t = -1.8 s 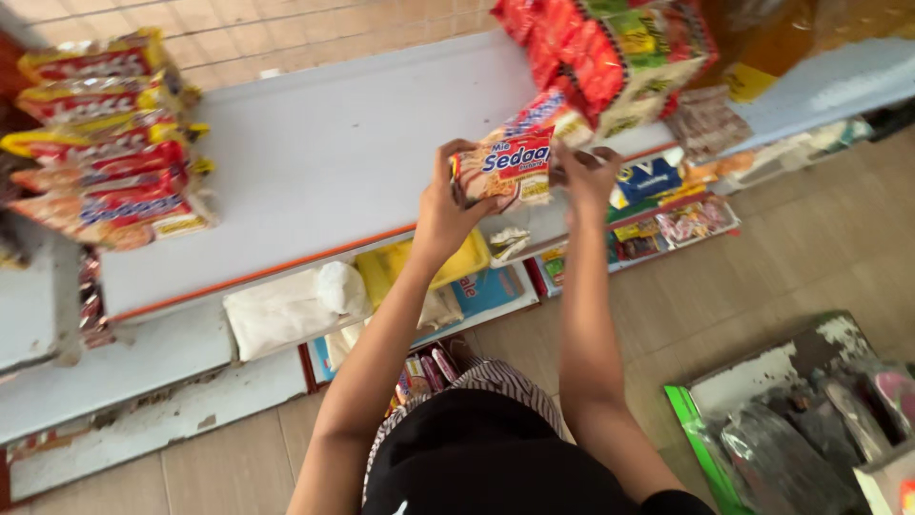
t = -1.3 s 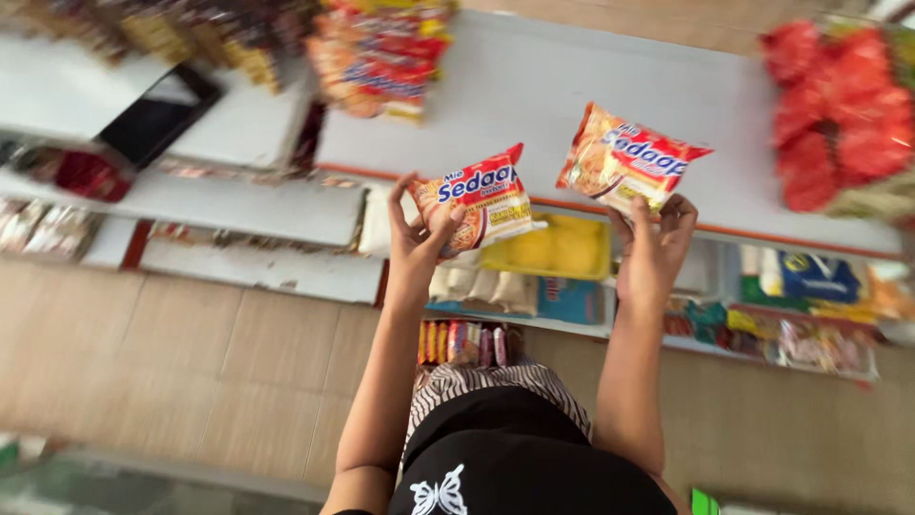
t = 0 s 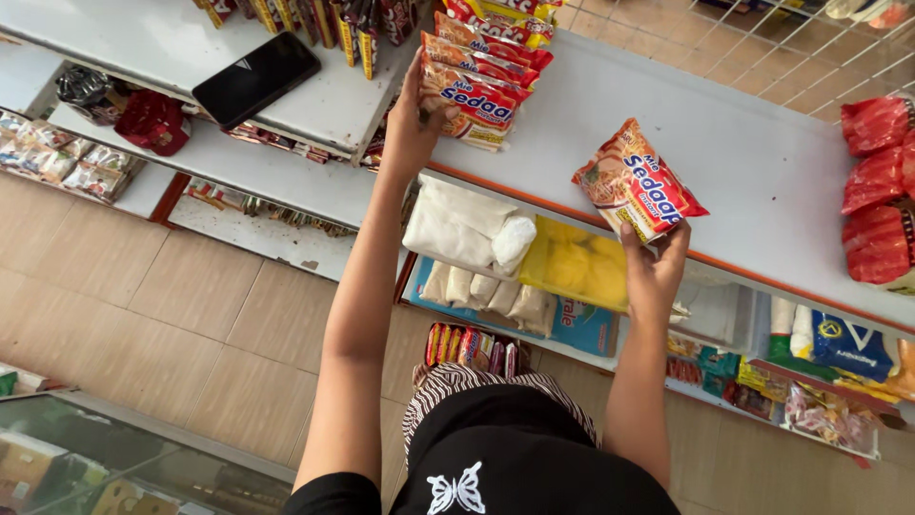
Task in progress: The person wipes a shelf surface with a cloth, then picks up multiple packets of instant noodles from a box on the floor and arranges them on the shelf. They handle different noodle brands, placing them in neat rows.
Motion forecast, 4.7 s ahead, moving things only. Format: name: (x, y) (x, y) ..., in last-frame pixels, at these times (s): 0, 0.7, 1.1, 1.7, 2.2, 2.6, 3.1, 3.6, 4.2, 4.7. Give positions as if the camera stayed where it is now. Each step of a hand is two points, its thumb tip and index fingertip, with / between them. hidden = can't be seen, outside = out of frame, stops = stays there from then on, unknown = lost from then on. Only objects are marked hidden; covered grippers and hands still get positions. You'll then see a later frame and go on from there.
Mie Sedaap noodle packet: (639, 183) (641, 187) (585, 169) (463, 133) (467, 132) (460, 137) (460, 137) (460, 137) hidden hidden
left hand: (452, 109)/(416, 49) (456, 115)/(409, 65) (409, 109)/(391, 71) (399, 115)/(400, 93) (436, 100)/(411, 68) (376, 62)/(401, 39) (364, 48)/(368, 12) (416, 267)/(386, 219) (495, 376)/(468, 334) (493, 456)/(457, 434)
right hand: (627, 224)/(665, 205) (636, 218)/(686, 206) (586, 208)/(633, 186) (475, 157)/(509, 125) (474, 156)/(497, 119) (544, 98)/(556, 82) (592, 108)/(567, 93) (538, 256)/(580, 223) (503, 366)/(519, 317) (524, 391)/(528, 357)

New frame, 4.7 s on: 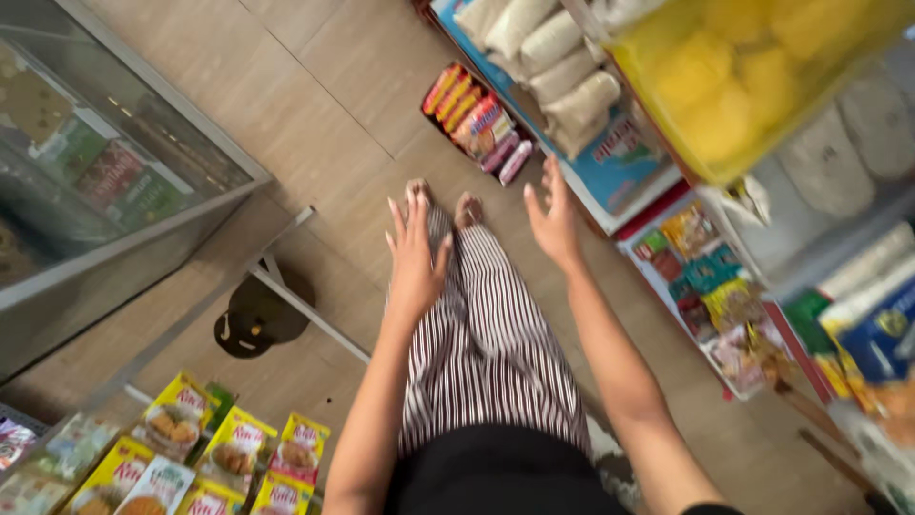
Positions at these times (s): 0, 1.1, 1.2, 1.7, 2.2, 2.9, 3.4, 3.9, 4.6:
Mie Sedaap noodle packet: (483, 127) (485, 143) (474, 157) (445, 164) (429, 167) (413, 155) (400, 140) (452, 99) (460, 109)
yellow and red Sarimi noodle packet: (466, 110) (466, 110) (466, 110) (466, 110) (466, 110) (466, 110) (466, 110) (483, 118) (482, 111)
left hand: (450, 243)/(421, 196) (459, 196)/(445, 159) (461, 195)/(445, 153) (439, 189)/(435, 165) (432, 187)/(422, 170) (422, 173)/(409, 159) (409, 157)/(397, 146) (448, 117)/(442, 99) (454, 120)/(457, 103)
right hand: (527, 193)/(555, 157) (490, 156)/(487, 142) (483, 175)/(478, 159) (478, 166)/(484, 127) (504, 159)/(487, 143) (480, 114)/(442, 101) (481, 125)/(448, 103) (479, 137)/(497, 130) (488, 132)/(500, 121)

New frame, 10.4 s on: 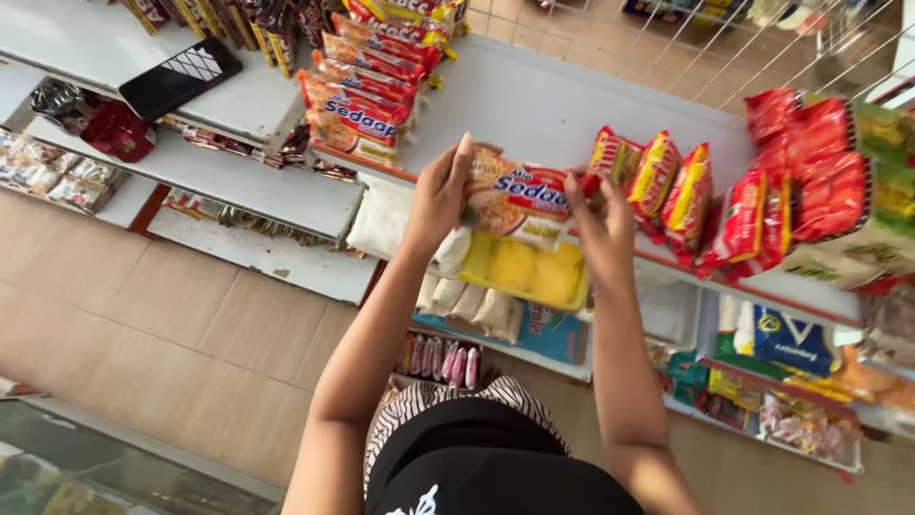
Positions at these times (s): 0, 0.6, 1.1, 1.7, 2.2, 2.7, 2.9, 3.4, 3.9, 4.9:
Mie Sedaap noodle packet: (522, 197) (494, 143) (508, 43) (512, 7) stops
left hand: (468, 141)/(499, 154) (463, 121)/(448, 76) (454, 124)/(455, 80) (450, 133)/(459, 87) (448, 133)/(457, 89) (459, 160)/(468, 125) (458, 171)/(459, 138) (455, 167)/(455, 138) (454, 167)/(455, 140) (619, 248)/(634, 205)
right hand: (571, 182)/(571, 174) (489, 165)/(492, 117) (511, 51)/(511, 7) (511, 18)/outside (473, 87)/(505, 28) (481, 174)/(488, 152) (479, 171)/(487, 150) (478, 167)/(485, 151) (479, 169)/(485, 154) (748, 243)/(775, 251)

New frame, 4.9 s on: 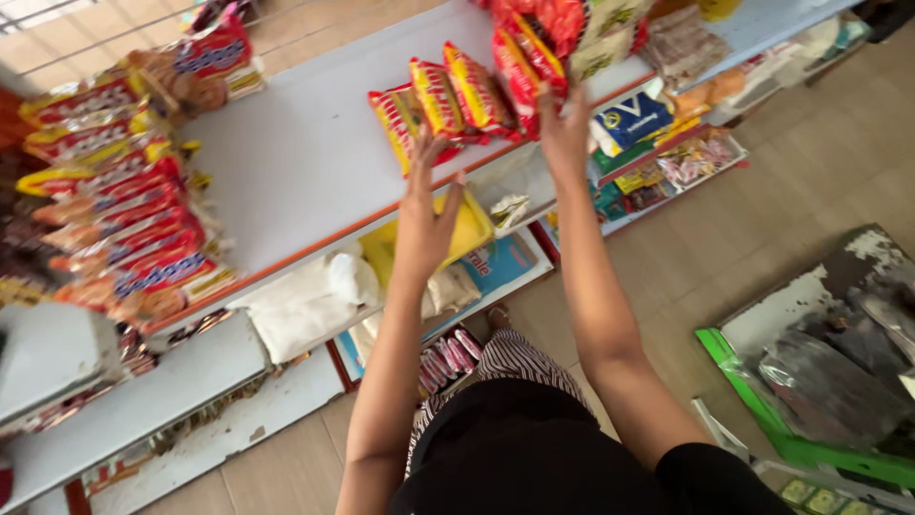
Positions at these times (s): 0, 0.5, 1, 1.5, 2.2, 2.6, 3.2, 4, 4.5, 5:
yellow and red Sarimi noodle packet: (540, 57) (567, 94) (376, 228) (319, 320) (327, 313) (327, 267) (302, 206) (208, 93) (205, 82) (215, 96)
left hand: (460, 179)/(439, 140) (516, 194)/(478, 132) (385, 261)/(371, 241) (305, 349)/(298, 320) (252, 336)/(285, 311) (244, 288)/(279, 290) (253, 213)/(257, 193) (239, 203)/(201, 165) (246, 201)/(219, 167) (249, 197)/(216, 169)
right hand: (542, 86)/(564, 74) (591, 108)/(597, 89) (366, 289)/(355, 260) (369, 273)/(355, 242) (355, 270)/(361, 269) (360, 224)/(368, 218) (317, 230)/(277, 184) (232, 96)/(184, 69) (223, 88)/(173, 56) (277, 188)/(257, 131)

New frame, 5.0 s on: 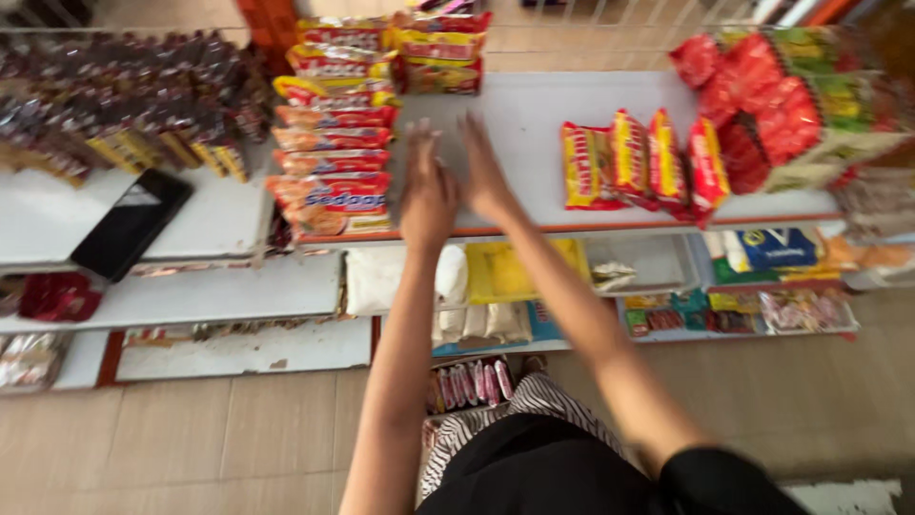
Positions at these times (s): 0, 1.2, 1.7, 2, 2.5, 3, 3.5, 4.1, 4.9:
yellow and red Sarimi noodle packet: (706, 167) (744, 178) (602, 182) (522, 208) (519, 222) (502, 190) (492, 191) (489, 186) (435, 73)
left hand: (439, 166)/(430, 132) (659, 255)/(670, 199) (587, 233)/(584, 188) (494, 225)/(497, 206) (460, 239)/(475, 236) (442, 207)/(445, 205) (473, 211)/(438, 179) (444, 202)/(434, 154) (435, 185)/(443, 146)
right hand: (448, 167)/(461, 113) (761, 195)/(762, 187) (627, 211)/(648, 183) (597, 215)/(614, 187) (578, 234)/(572, 224) (560, 194)/(559, 190) (535, 196)/(534, 193) (499, 204)/(501, 162) (459, 88)/(439, 45)

